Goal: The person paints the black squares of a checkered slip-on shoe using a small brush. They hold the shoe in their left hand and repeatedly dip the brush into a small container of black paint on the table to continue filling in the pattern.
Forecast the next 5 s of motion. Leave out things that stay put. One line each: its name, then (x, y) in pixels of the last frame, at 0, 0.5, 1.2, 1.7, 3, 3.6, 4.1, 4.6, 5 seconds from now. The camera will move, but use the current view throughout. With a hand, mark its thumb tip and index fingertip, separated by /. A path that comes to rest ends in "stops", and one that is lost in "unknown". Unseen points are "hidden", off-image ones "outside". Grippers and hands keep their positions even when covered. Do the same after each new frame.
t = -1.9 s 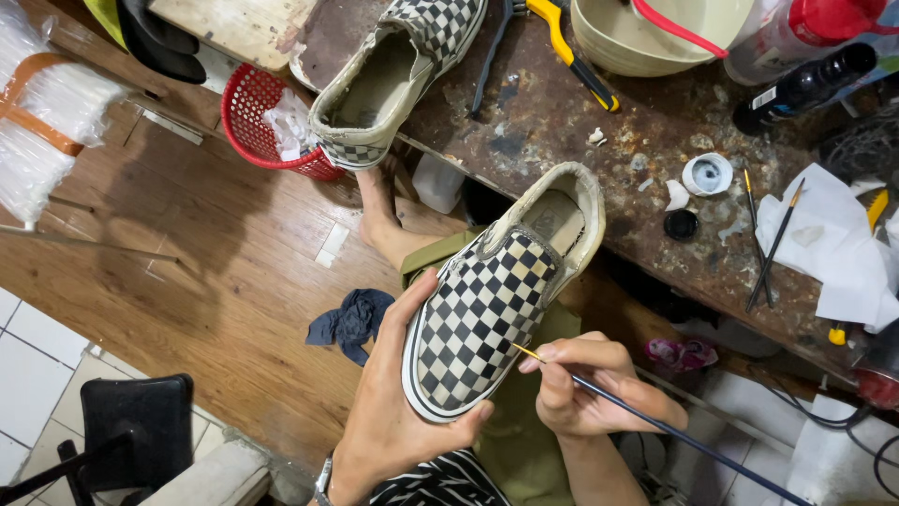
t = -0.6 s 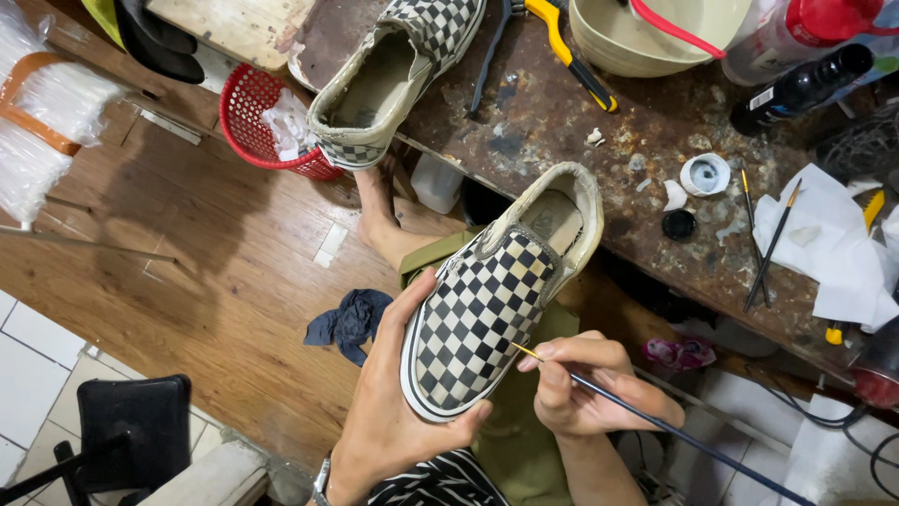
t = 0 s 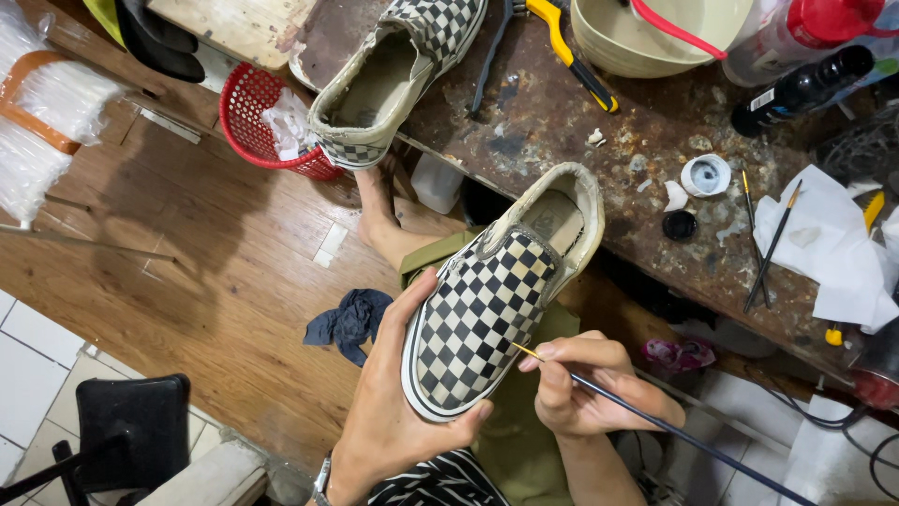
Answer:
checkered slip-on shoe: (500, 292) (500, 293) (500, 294) (462, 285) (484, 333) (530, 447) (530, 424) (549, 423) (532, 433)
long dark blue paintbrush: (657, 423) (660, 427) (661, 430) (706, 357) hidden outside outside outside outside
left hand: (490, 405)/(429, 275) (489, 406)/(428, 277) (487, 405)/(429, 276) (436, 383)/(400, 270) (344, 217)/(276, 207) (573, 313)/(620, 370) (537, 283)/(596, 334) (591, 281)/(618, 335) (558, 298)/(604, 345)
right hand: (559, 364)/(619, 384) (566, 366)/(624, 389) (558, 372)/(617, 388) (644, 334)/(691, 334) unknown

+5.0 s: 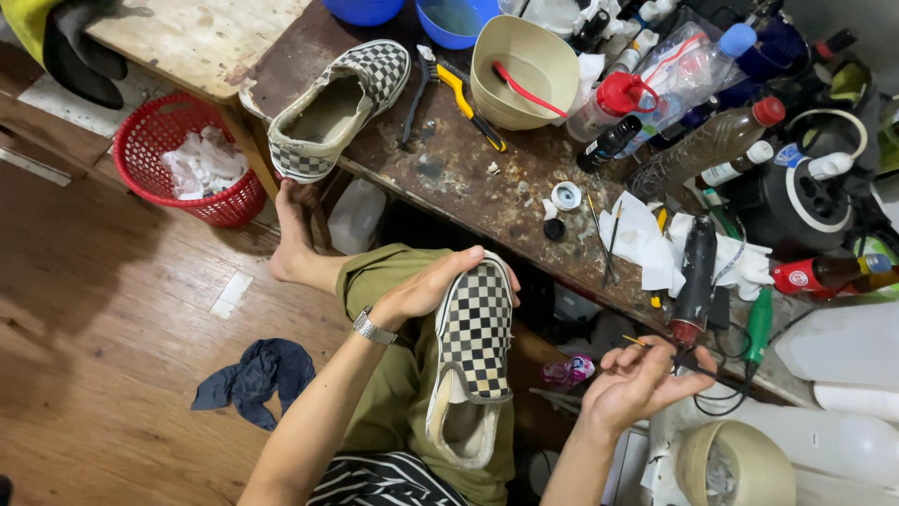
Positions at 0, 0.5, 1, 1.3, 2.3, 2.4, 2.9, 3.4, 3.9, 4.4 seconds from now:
checkered slip-on shoe: (473, 360) (475, 357) (479, 353) (484, 344) (480, 346) (480, 347) (473, 369) stops
long dark blue paintbrush: (694, 368) (686, 330) (650, 253) (627, 238) (634, 256) (645, 276) (682, 369) (663, 411) (652, 403) (666, 409)
left hand: (485, 249)/(517, 290) (493, 251)/(518, 292) (508, 244)/(522, 289) (511, 242)/(528, 282) (503, 244)/(525, 284) (499, 247)/(528, 282) (503, 271)/(516, 299) (500, 269)/(513, 299) (498, 270)/(514, 299) (490, 270)/(512, 298)
right hand: (665, 347)/(689, 353) (651, 306)/(688, 308) (602, 233)/(641, 236) (585, 226)/(615, 224) (613, 241)/(629, 243) (632, 262)/(639, 265) (666, 346)/(654, 341) (648, 387)/(634, 375) (617, 386)/(628, 371) (618, 385)/(615, 376)

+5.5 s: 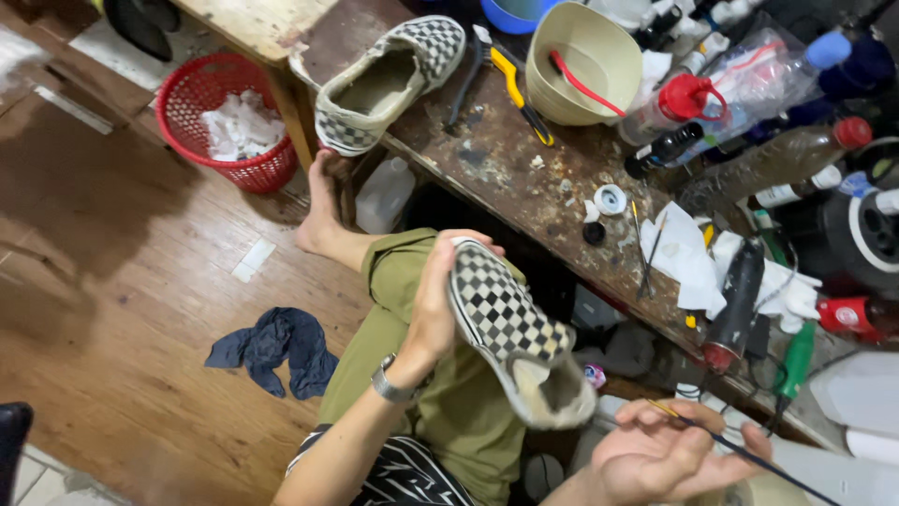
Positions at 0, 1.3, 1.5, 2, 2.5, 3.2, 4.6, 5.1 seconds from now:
checkered slip-on shoe: (517, 335) (511, 358) (508, 356) (484, 314) (466, 277) (483, 248) stops
long dark blue paintbrush: (737, 450) (783, 499) (779, 494) (692, 398) (630, 325) (643, 330) (619, 314) (616, 311)
left hand: (447, 245)/(485, 243) (475, 430)/(440, 369) (487, 428)/(432, 350) (476, 403)/(384, 324) (460, 348)/(383, 270) (477, 309)/(410, 234) (480, 304)/(414, 228) (481, 305)/(414, 226)
right hand: (702, 432)/(746, 430) (740, 471)/(783, 474) (733, 457)/(766, 462) (628, 372)/(679, 373) (573, 311)/(619, 299) (572, 301)/(613, 303) (540, 286)/(587, 292) (539, 282)/(585, 291)

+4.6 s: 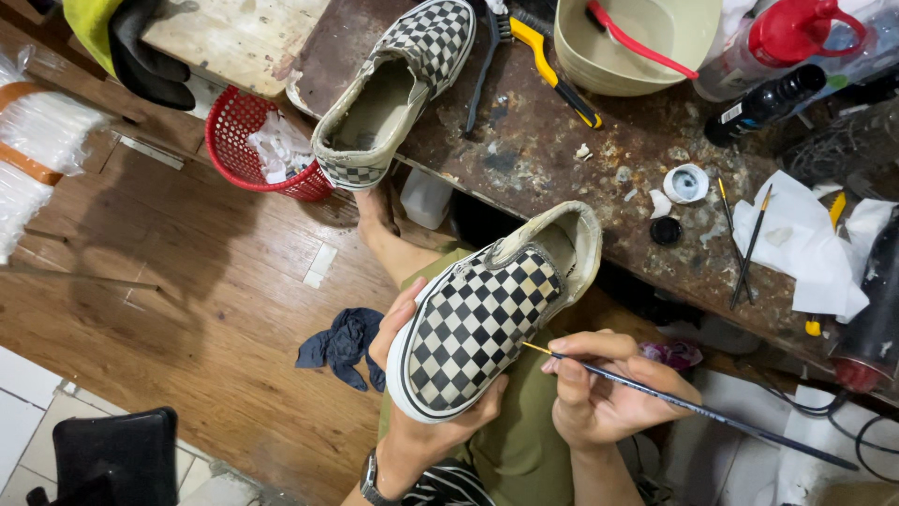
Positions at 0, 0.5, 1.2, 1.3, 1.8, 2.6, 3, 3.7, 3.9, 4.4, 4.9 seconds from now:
left hand: (505, 379)/(410, 308) (505, 381)/(410, 306) (507, 417)/(411, 301) (507, 415)/(417, 301) (504, 396)/(411, 296) stops

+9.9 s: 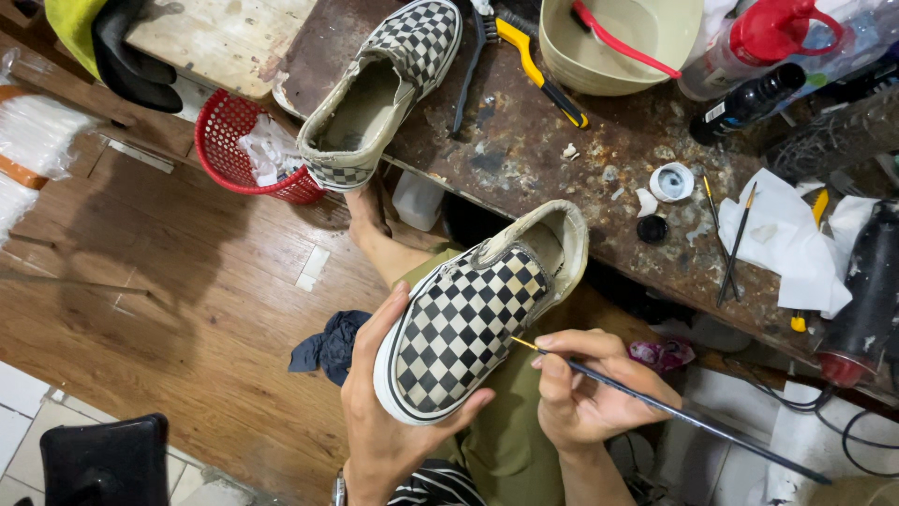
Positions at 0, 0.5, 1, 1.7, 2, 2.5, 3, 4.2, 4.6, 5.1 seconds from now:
long dark blue paintbrush: (666, 409) (661, 419) (667, 411) (661, 403) (665, 409) (666, 406) (665, 409) (765, 353) (770, 258) (756, 246)
right hand: (562, 352)/(618, 371) (554, 361)/(611, 377) (562, 359)/(618, 374) (554, 356)/(613, 367) (558, 357)/(619, 368) (562, 355)/(619, 368) (561, 352)/(618, 371) (702, 321)/(746, 325) (710, 240)/(741, 239) (692, 231)/(723, 229)

